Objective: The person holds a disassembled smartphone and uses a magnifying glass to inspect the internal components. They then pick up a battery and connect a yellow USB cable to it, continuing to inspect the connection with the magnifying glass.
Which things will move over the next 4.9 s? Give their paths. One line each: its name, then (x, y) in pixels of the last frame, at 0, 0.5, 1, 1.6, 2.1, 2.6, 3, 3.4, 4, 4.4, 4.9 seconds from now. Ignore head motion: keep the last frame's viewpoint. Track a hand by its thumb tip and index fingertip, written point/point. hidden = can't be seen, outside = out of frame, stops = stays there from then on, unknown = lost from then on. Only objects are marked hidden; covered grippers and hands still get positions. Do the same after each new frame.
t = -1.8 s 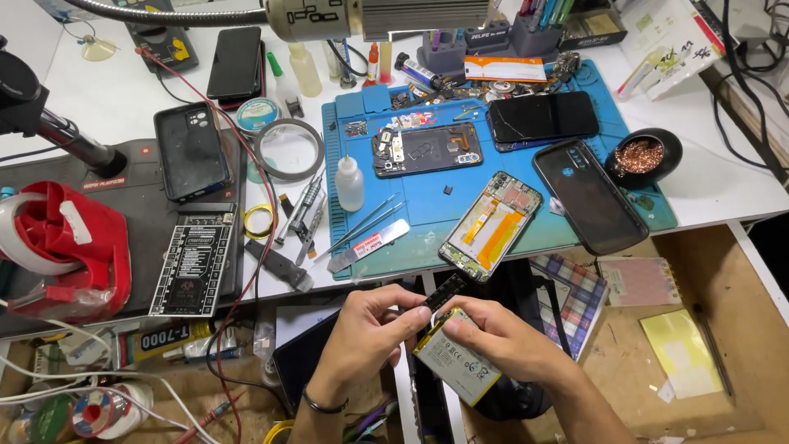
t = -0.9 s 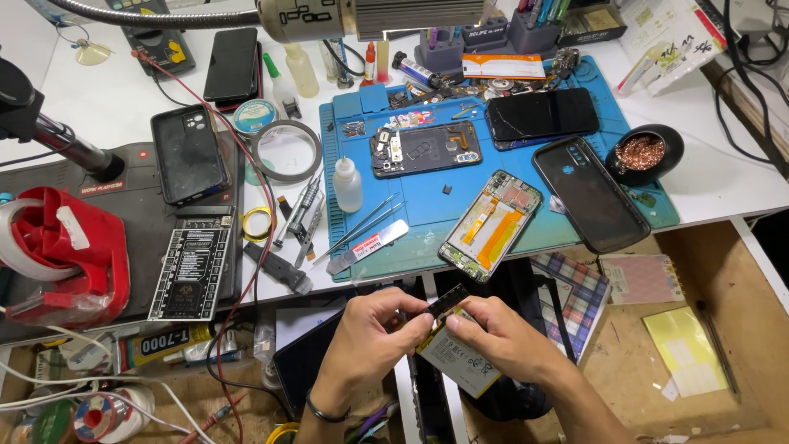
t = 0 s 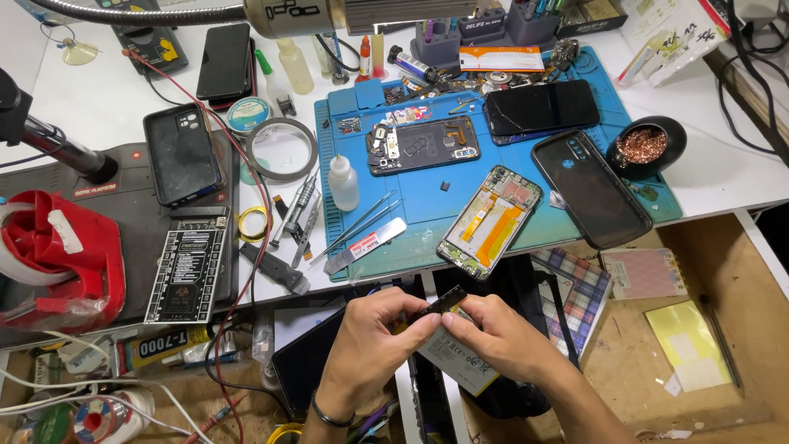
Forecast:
left hand: (438, 318)/(434, 321) (436, 313)/(432, 319) (439, 313)/(436, 319) (432, 315)/(432, 319) (434, 313)/(430, 317) (437, 310)/(436, 310) (435, 308)/(436, 311) (432, 307)/(435, 311) (432, 300)/(435, 300) (434, 308)/(436, 314) (433, 310)/(432, 315)
right hand: (443, 317)/(454, 340) (441, 316)/(461, 339) (445, 312)/(457, 335) (447, 327)/(456, 337) (447, 324)/(464, 334) (444, 318)/(455, 331) (446, 316)/(457, 325) (444, 316)/(449, 321) (442, 314)/(447, 318) (441, 319)/(438, 291) (441, 318)/(446, 325)

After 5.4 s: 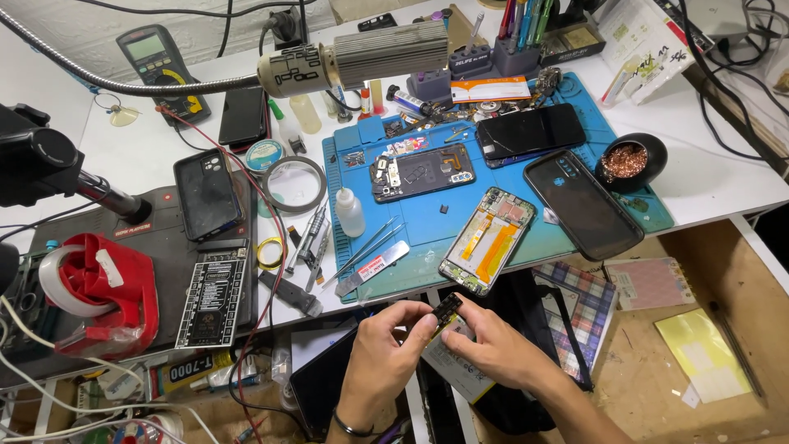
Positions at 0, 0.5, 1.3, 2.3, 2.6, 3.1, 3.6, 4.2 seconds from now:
silver phone battery: (459, 366) (460, 367) (459, 364) (461, 365) (462, 356) (461, 357) (468, 345) (465, 354)
narrow black battery activation board: (444, 310) (442, 312) (443, 310) (444, 309) (445, 306) (447, 305) (463, 293) (459, 297)
blue USB cable with yellow plug: (369, 325) (370, 323) hidden (372, 319) (419, 332) (418, 323) (422, 315) (417, 321)
left hand: (433, 318)/(438, 320) (434, 324)/(438, 329) (431, 321)/(435, 310) (438, 323)/(437, 320) (418, 313)/(423, 304) (423, 317)/(428, 311) (342, 296)/(342, 280) (349, 393)/(333, 349)
right hand: (443, 332)/(438, 328) (440, 334)/(446, 322) (444, 333)/(438, 266) (439, 332)/(439, 262) (443, 324)/(445, 259) (447, 324)/(440, 319) (461, 316)/(458, 313) (460, 321)/(448, 304)

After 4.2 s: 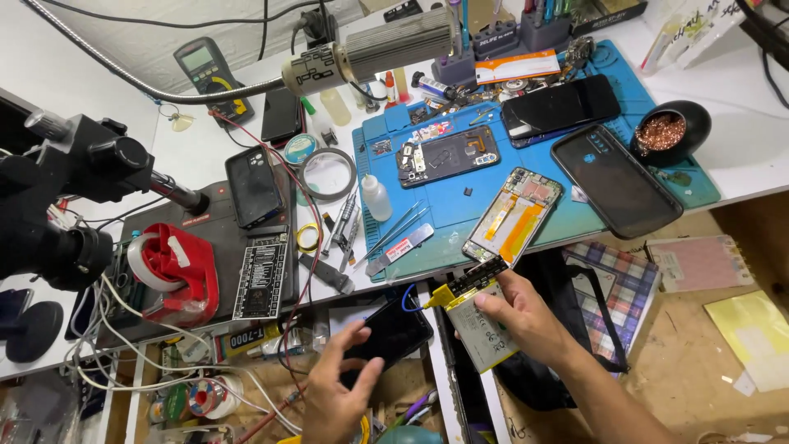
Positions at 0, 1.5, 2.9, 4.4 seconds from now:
yellow magnifying glass: hidden (356, 426) (306, 417) (453, 268)
left hand: (375, 359)/(361, 321) (384, 304)/(382, 279) outside/(317, 418) (442, 317)/(430, 286)
right hand: (477, 297)/(468, 282) (482, 280)/(491, 317) (480, 281)/(476, 324) (484, 277)/(487, 318)

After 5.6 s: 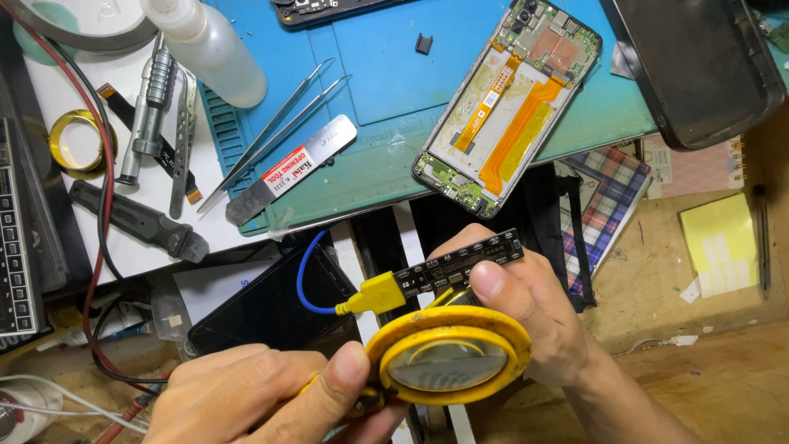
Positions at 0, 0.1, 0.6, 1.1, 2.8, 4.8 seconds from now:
silver phone battery: (451, 303) (443, 304) (447, 302) (435, 315) (446, 368) hidden
narrow black battery activation board: (457, 263) (457, 262) (445, 271) (445, 270) (423, 285) hidden
blue USB cable with yellow plug: (375, 295) (378, 299) (369, 307) (369, 306) (349, 332) hidden
yellow magnifying glass: (448, 356) (450, 355) (466, 354) (470, 368) outside hidden
left hand: (380, 376)/(361, 352) (387, 382)/(367, 341) (401, 383)/(381, 338) (389, 377)/(376, 395) outside unknown
right hand: (476, 268)/(432, 286) (468, 276)/(434, 284) (442, 302)/(425, 288) (442, 299)/(428, 289) (427, 340)/(442, 317) (570, 307)/(505, 192)

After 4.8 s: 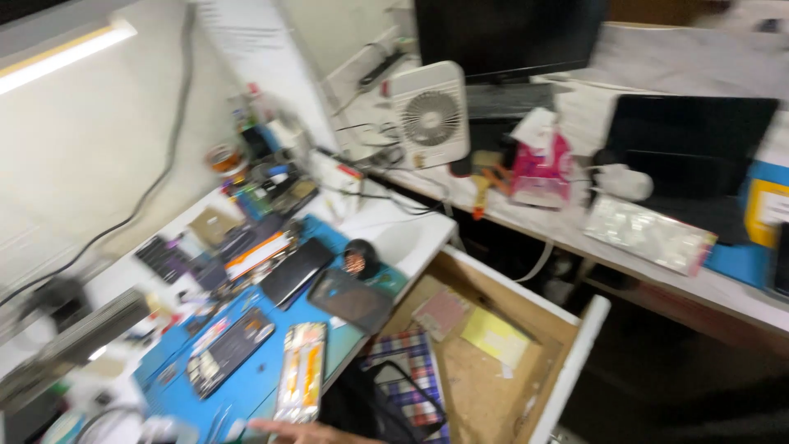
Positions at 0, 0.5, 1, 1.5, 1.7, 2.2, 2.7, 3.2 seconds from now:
left hand: (184, 427)/(177, 436) outside unknown
right hand: outside/(257, 424) outside outside outside outside outside outside outside

